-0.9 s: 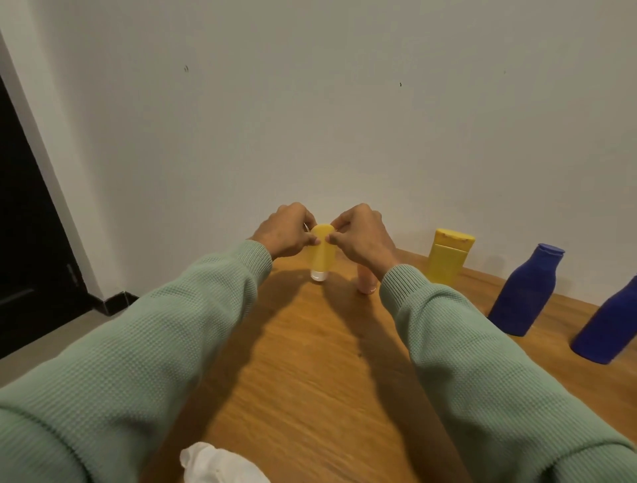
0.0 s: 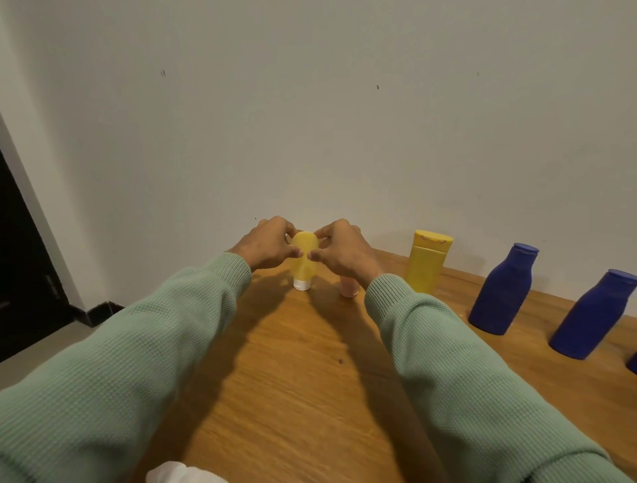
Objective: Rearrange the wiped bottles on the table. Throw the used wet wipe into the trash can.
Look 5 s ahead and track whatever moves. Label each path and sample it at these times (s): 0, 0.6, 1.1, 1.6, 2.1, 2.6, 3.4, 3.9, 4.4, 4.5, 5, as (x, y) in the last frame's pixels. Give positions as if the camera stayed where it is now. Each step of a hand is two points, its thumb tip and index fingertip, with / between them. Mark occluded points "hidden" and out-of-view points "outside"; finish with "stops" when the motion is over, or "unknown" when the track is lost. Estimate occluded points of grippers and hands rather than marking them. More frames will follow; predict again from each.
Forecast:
crumpled white wet wipe: (181, 475) (181, 475) (181, 475) (181, 475) (181, 475) (181, 475) (244, 441) (278, 365) (249, 340) (247, 336) (241, 302)
left hand: (305, 251)/(297, 236) (306, 252)/(296, 234) (308, 253)/(289, 229) (305, 262)/(286, 233) (292, 293)/(277, 291) (226, 447)/(228, 434) (230, 444)/(245, 422) (256, 366)/(271, 363) (248, 329)/(253, 329) (244, 324)/(250, 324) (233, 287)/(235, 287)
right hand: (304, 254)/(315, 234) (301, 260)/(314, 235) (308, 263)/(324, 234) (319, 271)/(330, 236) (305, 321)/(310, 307) (245, 467)/(265, 434) outside/(259, 461) (298, 362)/(293, 348) (267, 342)/(262, 324) (255, 335)/(256, 318) (252, 298)/(251, 279)

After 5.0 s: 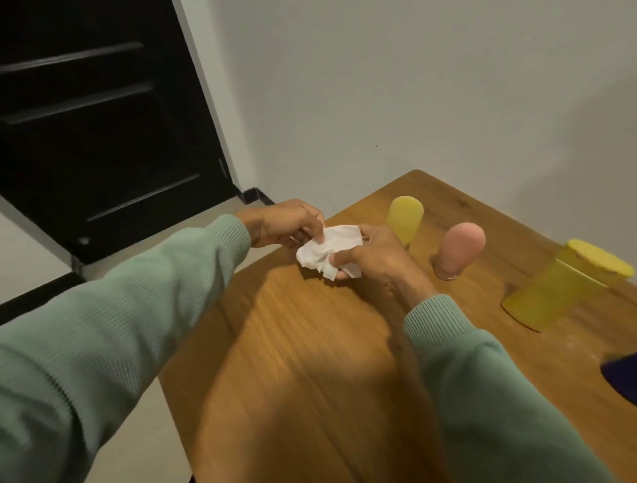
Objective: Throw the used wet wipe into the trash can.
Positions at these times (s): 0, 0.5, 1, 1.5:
crumpled white wet wipe: (328, 250) (283, 215) (234, 240) (235, 256)
left hand: (320, 239)/(322, 240) (271, 208)/(271, 210) (218, 241)/(218, 243) (221, 248)/(221, 250)
right hand: (329, 261)/(336, 238) (283, 209)/(288, 205) (236, 237)/(243, 229) (236, 244)/(236, 246)

